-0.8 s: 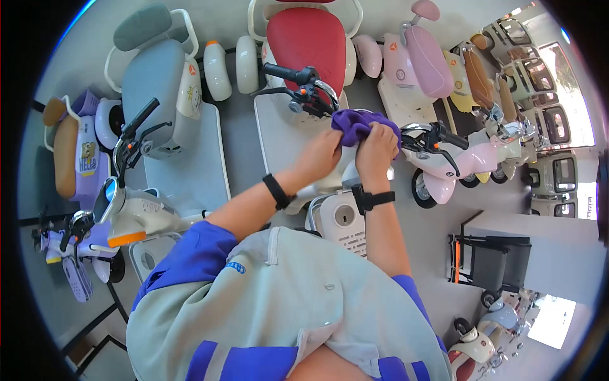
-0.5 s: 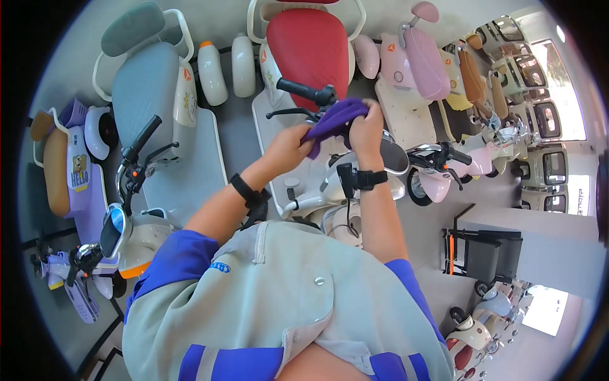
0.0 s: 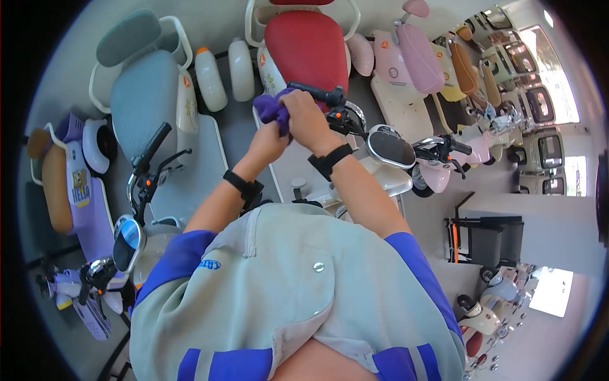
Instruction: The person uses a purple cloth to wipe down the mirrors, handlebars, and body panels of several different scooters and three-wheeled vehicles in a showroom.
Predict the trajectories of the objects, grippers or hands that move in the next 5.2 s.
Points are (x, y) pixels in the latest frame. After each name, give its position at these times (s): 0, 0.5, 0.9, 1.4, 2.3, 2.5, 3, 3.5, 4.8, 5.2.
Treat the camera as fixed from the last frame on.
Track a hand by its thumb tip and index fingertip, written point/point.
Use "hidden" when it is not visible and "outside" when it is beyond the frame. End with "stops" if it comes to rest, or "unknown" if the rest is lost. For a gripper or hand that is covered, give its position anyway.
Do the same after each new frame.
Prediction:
purple cloth: (273, 109) (385, 144) (376, 182) (380, 254) (201, 306) (212, 319) (180, 292) (189, 281) (172, 263) (160, 242)
left hand: (288, 131)/(283, 125) (368, 159)/(375, 154) (358, 186)/(367, 181) (360, 265)/(363, 263) (198, 318)/(196, 310) (213, 329)/(210, 325) (171, 310)/(170, 306) (194, 302)/(189, 294) (166, 292)/(166, 285) (177, 272)/(175, 269)
right hand: (289, 111)/(281, 102) (402, 157)/(400, 143) (381, 199)/(383, 183) (386, 264)/(382, 256) (219, 303)/(208, 299) (226, 331)/(221, 330) (191, 294)/(183, 284) (203, 285)/(195, 281) (186, 254)/(189, 246) (171, 238)/(167, 226)

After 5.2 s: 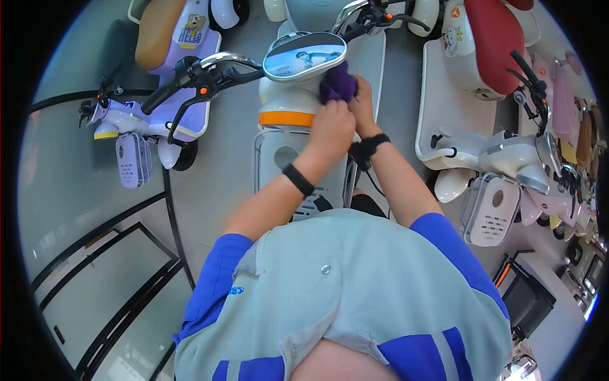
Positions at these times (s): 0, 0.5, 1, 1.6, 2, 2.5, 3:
purple cloth: (337, 85) (310, 147) (302, 157) (304, 210) (238, 145) (211, 132) (150, 145)
left hand: (345, 126)/(345, 122) (286, 168)/(288, 165) (276, 182)/(280, 179) (269, 211)/(278, 212) (224, 141)/(232, 129) (189, 172)/(192, 165) (130, 160)/(136, 157)
right hand: (345, 92)/(348, 76) (332, 155)/(322, 146) (311, 168)/(309, 154) (317, 224)/(320, 212) (249, 173)/(238, 157) (241, 116)/(242, 102) (174, 138)/(169, 120)

